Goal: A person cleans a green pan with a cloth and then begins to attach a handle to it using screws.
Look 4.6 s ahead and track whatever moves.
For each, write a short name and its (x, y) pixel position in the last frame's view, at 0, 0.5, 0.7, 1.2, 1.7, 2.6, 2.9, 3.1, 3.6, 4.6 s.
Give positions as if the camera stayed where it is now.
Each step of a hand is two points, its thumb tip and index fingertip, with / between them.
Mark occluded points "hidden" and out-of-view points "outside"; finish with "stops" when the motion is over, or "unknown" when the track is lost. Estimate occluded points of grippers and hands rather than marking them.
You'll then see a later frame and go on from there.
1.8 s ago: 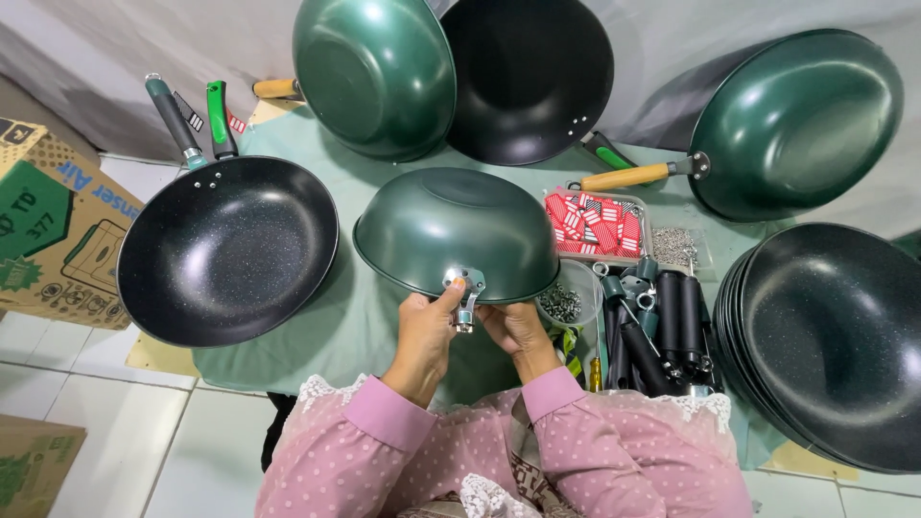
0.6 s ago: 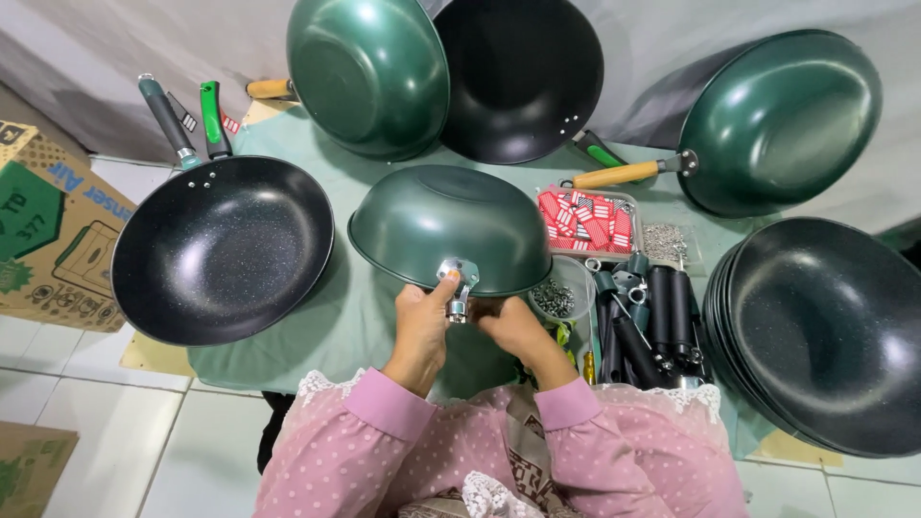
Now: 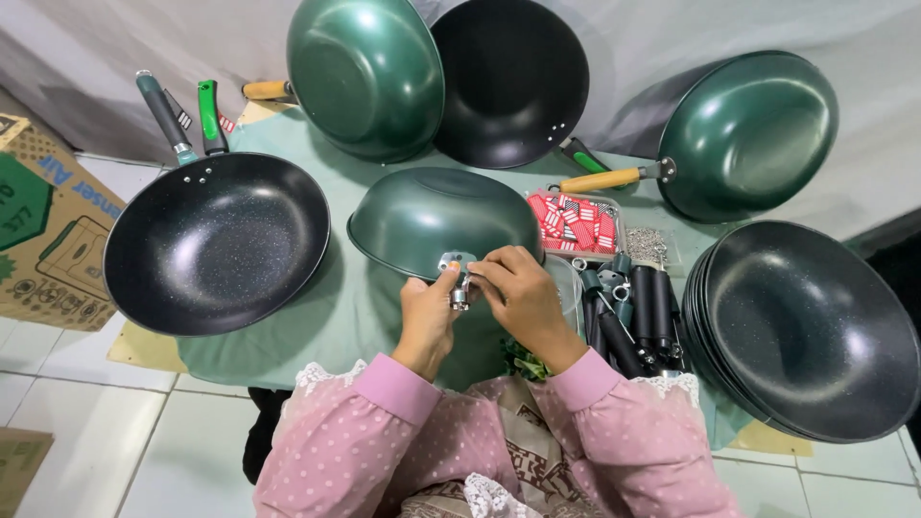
right hand: (473, 274)/(473, 271) (473, 271)/(477, 273) (475, 272)/(480, 276) (476, 269)/(481, 275) (475, 268)/(481, 272) (466, 298)/(466, 286) (465, 298)/(468, 289) (467, 299)/(466, 289) (574, 246)/(570, 240) (538, 279)/(547, 281)

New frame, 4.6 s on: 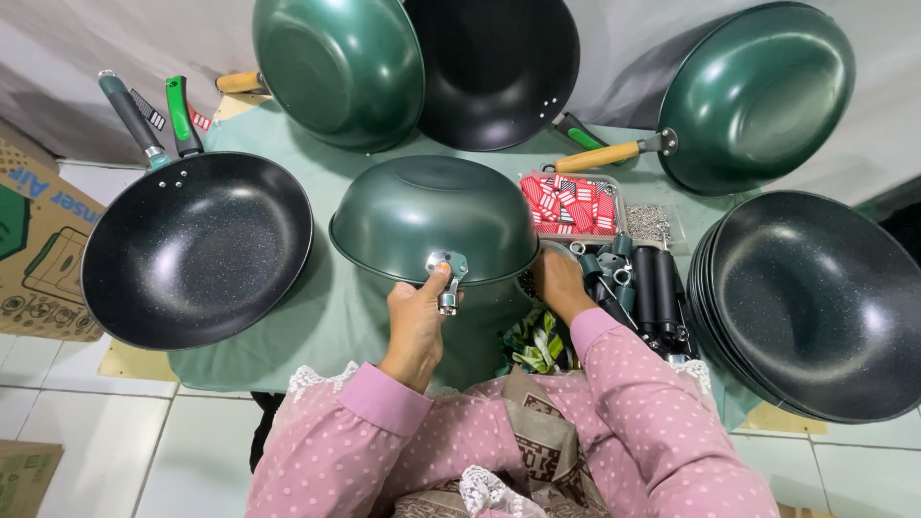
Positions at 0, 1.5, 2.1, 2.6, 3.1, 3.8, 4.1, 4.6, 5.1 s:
right hand: (534, 267)/(543, 268) (483, 267)/(474, 257) (463, 268)/(458, 266) (464, 267)/(461, 267) (465, 268)/(461, 269) (465, 268)/(464, 270) (462, 273)/(464, 272) (465, 267)/(468, 269) (463, 268)/(471, 272)

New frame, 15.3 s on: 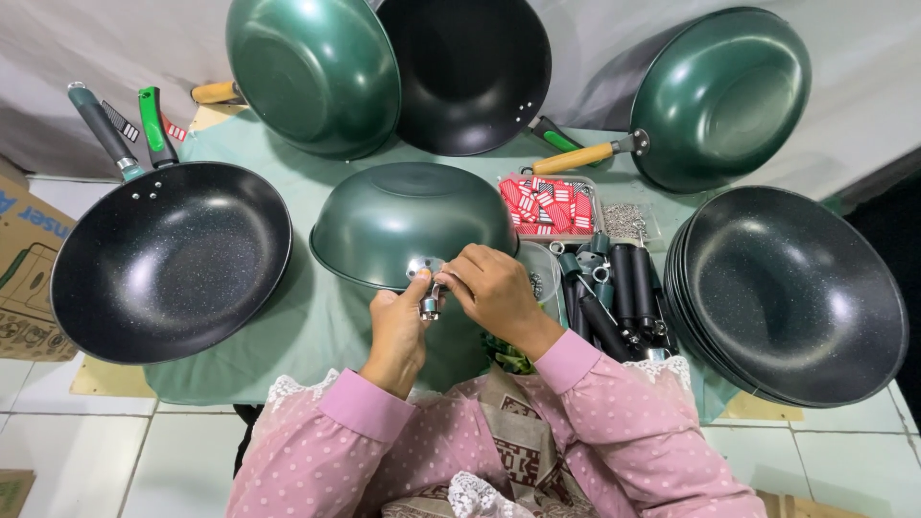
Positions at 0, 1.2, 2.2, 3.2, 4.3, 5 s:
right hand: (439, 273)/(451, 275) (441, 271)/(443, 276) (441, 269)/(439, 275) (441, 268)/(432, 276) (443, 264)/(439, 270) (442, 273)/(440, 276)

